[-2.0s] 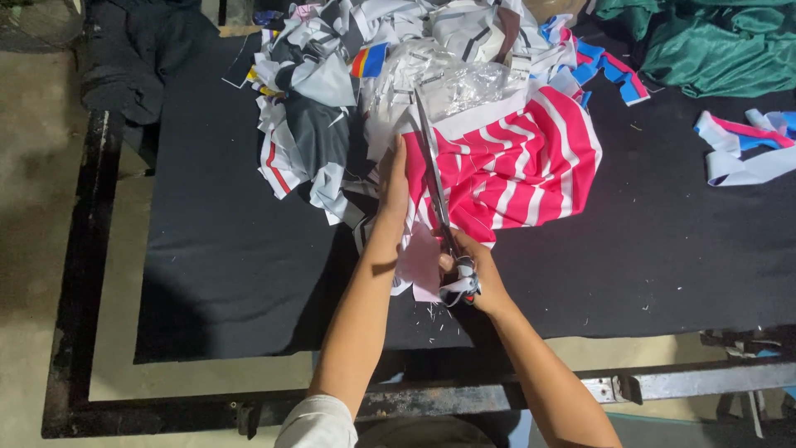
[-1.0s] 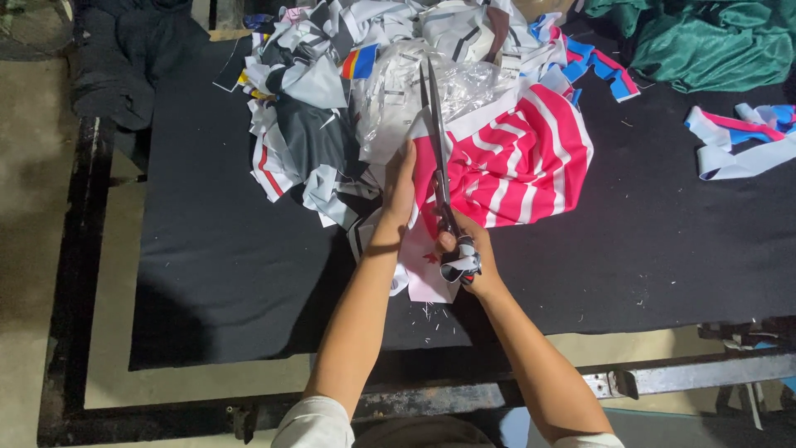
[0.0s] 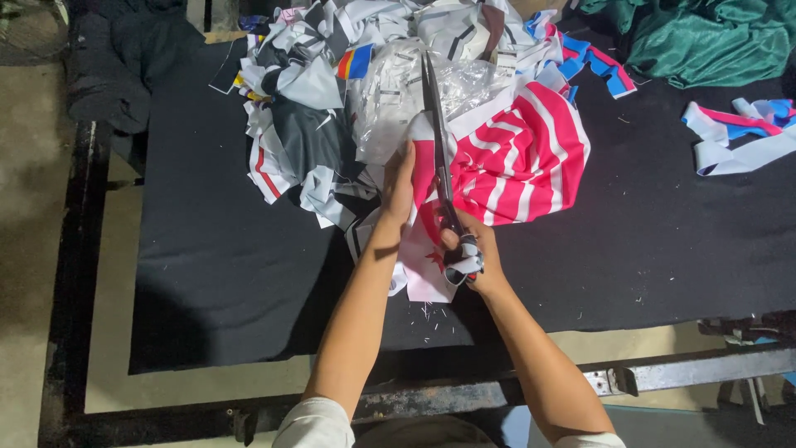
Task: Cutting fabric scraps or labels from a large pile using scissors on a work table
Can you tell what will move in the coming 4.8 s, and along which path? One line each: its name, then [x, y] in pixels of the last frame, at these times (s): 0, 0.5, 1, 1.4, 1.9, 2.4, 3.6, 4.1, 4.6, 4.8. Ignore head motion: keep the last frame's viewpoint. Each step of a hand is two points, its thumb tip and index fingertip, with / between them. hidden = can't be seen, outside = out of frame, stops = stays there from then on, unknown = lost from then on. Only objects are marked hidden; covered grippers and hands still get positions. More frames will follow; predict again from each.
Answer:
large tailor's scissors: [444, 184] [538, 180] [535, 188] [532, 207] stops
pink and white striped fabric: [516, 159] [509, 192] [509, 192] [509, 192] [509, 192] [509, 192] [509, 192] [461, 191] [482, 166] [486, 174]
pink and white fabric strip: [424, 205] [413, 213] [420, 222] [463, 225] [385, 169] [470, 135] [428, 176] [329, 28] [301, 91] [303, 96]
left hand: [411, 140]/[434, 152] [407, 136]/[414, 132] [447, 129]/[447, 160] [525, 139]/[525, 161] [224, 69]/[250, 66] [235, 49]/[236, 41] [390, 140]/[381, 113] [404, 190]/[397, 186] [420, 197]/[422, 209] [429, 201]/[426, 204]
right hand: [433, 232]/[431, 226] [512, 223]/[537, 207] [515, 231]/[540, 214] [453, 216]/[444, 186] [499, 248]/[478, 239] [572, 102]/[577, 116] [449, 169]/[433, 155] outside/[339, 7] [323, 147]/[318, 135] [337, 165]/[329, 150]

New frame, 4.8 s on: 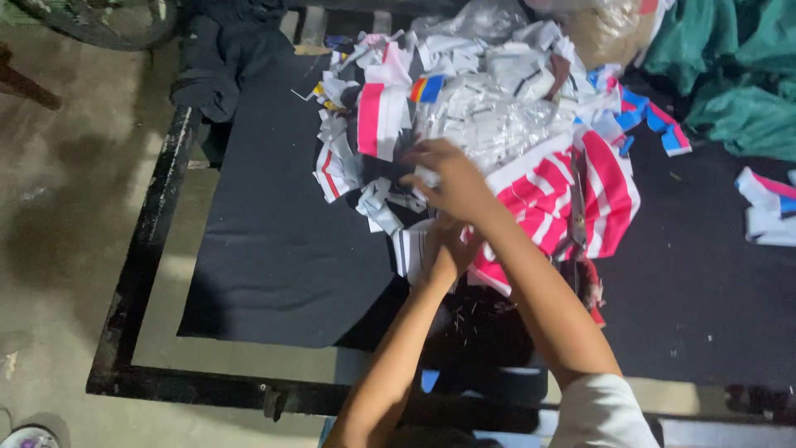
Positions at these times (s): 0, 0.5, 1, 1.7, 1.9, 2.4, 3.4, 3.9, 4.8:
large tailor's scissors: [581, 230] [586, 219] [592, 219] [613, 223] [652, 232] [624, 256] [662, 294] stops
pink and white striped fabric: [547, 205] [554, 203] [564, 215] [559, 216] [545, 222] [522, 233] [596, 237] [556, 155] [528, 147]
left hand: [481, 223]/[477, 225] [487, 225]/[475, 204] [478, 214]/[468, 190] [467, 205]/[456, 199] [421, 192]/[407, 181] [367, 196]/[362, 188] [438, 241]/[428, 207] [459, 86]/[438, 33] [435, 218]/[421, 190]
right hand: [406, 176]/[401, 161] [539, 225]/[554, 222] [548, 233]/[560, 217] [587, 233]/[607, 228] [624, 243]/[642, 243] [609, 269]/[624, 266] [729, 167]/[721, 174] [606, 61]/[658, 8] [684, 106]/[719, 62]

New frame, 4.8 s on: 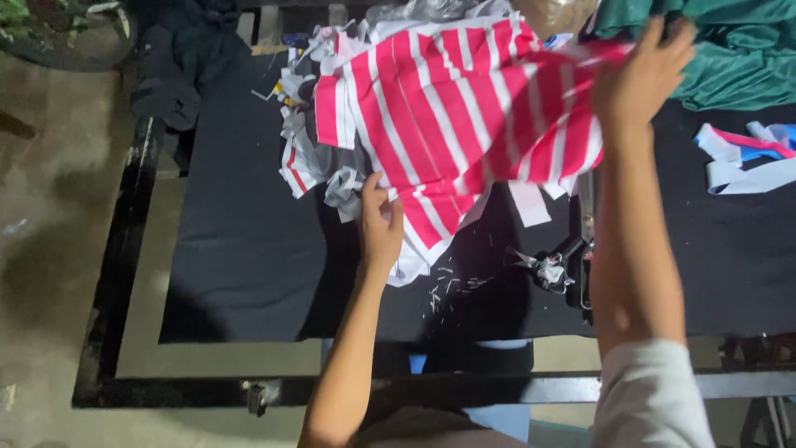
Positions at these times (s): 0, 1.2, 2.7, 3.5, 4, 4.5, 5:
large tailor's scissors: [585, 230] [585, 230] [570, 283] [562, 326] [500, 274] [514, 243] [471, 257]
pink and white striped fabric: [466, 118] [479, 143] [479, 150] [476, 142] [493, 116] [483, 114] [483, 118]
left hand: [397, 202]/[380, 175] [410, 223]/[379, 186] [413, 236]/[389, 197] [415, 220]/[397, 177] [465, 124]/[449, 99] [426, 168]/[386, 153] [412, 187]/[403, 174]
right hand: [628, 68]/[653, 20] [553, 209]/[555, 193] [561, 278]/[576, 262] [596, 331]/[592, 283] [521, 302]/[526, 271] [501, 252]/[501, 237] [481, 279]/[469, 247]

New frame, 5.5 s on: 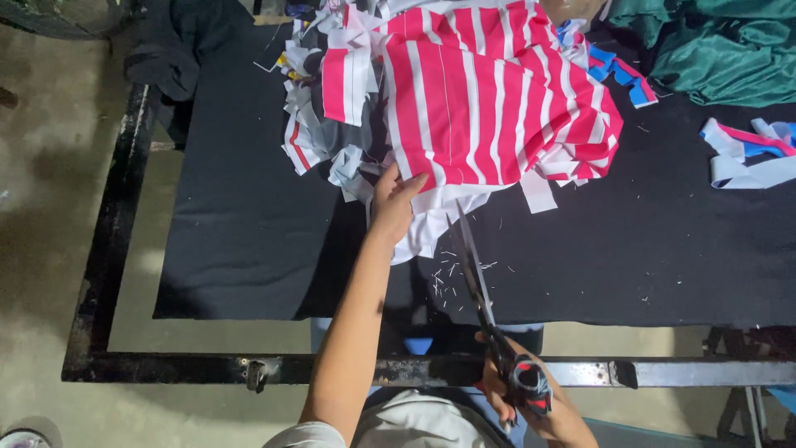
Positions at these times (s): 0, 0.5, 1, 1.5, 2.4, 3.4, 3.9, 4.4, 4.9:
large tailor's scissors: [485, 314] [475, 300] [472, 288] [467, 275] stops
left hand: [427, 175]/[420, 155] [431, 183]/[415, 153] [438, 187]/[422, 157] [438, 195]/[424, 160] [446, 200]/[427, 163] [445, 205]/[426, 164] [444, 208]/[421, 161] [444, 208]/[422, 161] [439, 204]/[424, 165]
right hand: [504, 371]/[473, 336] [484, 361]/[459, 319] [501, 344]/[457, 308] [498, 326]/[454, 297] [468, 325]/[458, 285] [461, 323]/[455, 295] [462, 336]/[457, 294] [459, 318]/[456, 308] [460, 326]/[448, 296]

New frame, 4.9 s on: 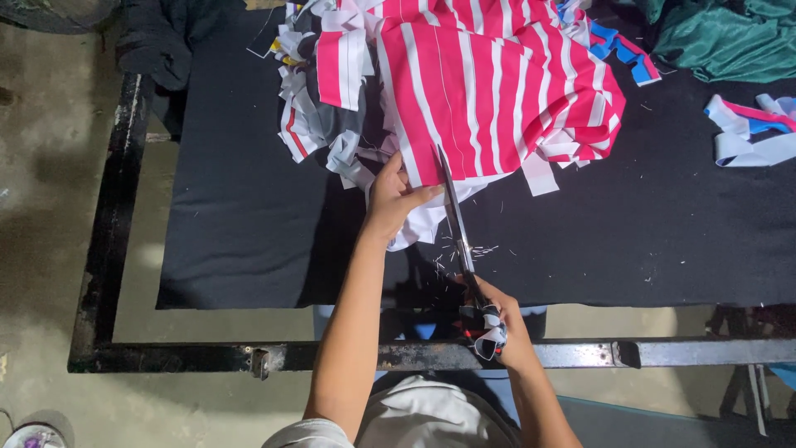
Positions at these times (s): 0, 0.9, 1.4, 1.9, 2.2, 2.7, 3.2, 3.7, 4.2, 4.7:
large tailor's scissors: [466, 256] [464, 252] [461, 249] [460, 246] [462, 241] stops
left hand: [441, 187]/[425, 148] [429, 174]/[423, 157] [442, 182]/[431, 161] [448, 177]/[437, 162] [452, 183]/[442, 165] [453, 182]/[442, 160] [449, 181]/[441, 158] stops
right hand: [465, 310]/[452, 280] [462, 308]/[454, 275] [458, 313]/[451, 272] [455, 308]/[445, 280] [458, 300]/[452, 298] [473, 293]/[458, 295] [461, 296]/[450, 271] [460, 294]/[448, 275] [458, 291]/[447, 276] [462, 278]/[456, 276]

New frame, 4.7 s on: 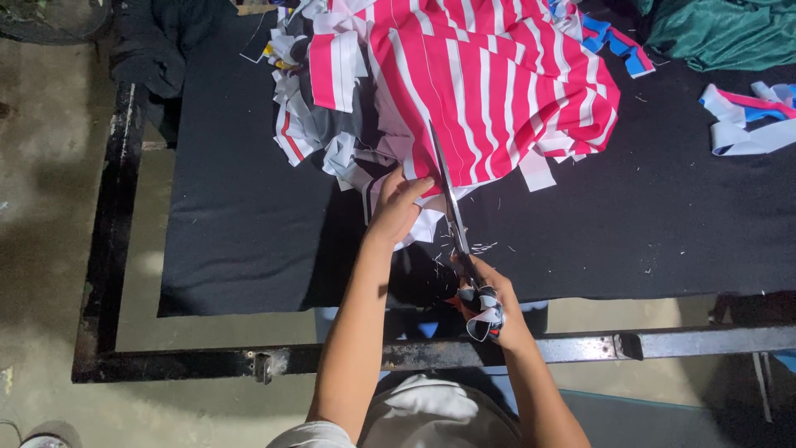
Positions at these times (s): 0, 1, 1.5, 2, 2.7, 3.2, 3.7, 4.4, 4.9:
large tailor's scissors: [458, 234] [461, 235] [459, 233] [460, 234] [461, 234] [460, 234] [459, 237] [574, 205] [568, 134]
left hand: [440, 181]/[431, 160] [446, 186]/[437, 164] [444, 185]/[435, 165] [445, 185]/[435, 166] [446, 185]/[437, 165] [447, 184]/[436, 163] [449, 188]/[438, 165] [422, 156]/[418, 172] [405, 163]/[409, 171]
right hand: [459, 275]/[453, 273] [455, 295]/[450, 283] [458, 282]/[446, 273] [457, 285]/[451, 288] [454, 275]/[453, 282] [450, 285]/[448, 290] [460, 290]/[446, 271] [545, 232]/[572, 227] [544, 163]/[558, 136]

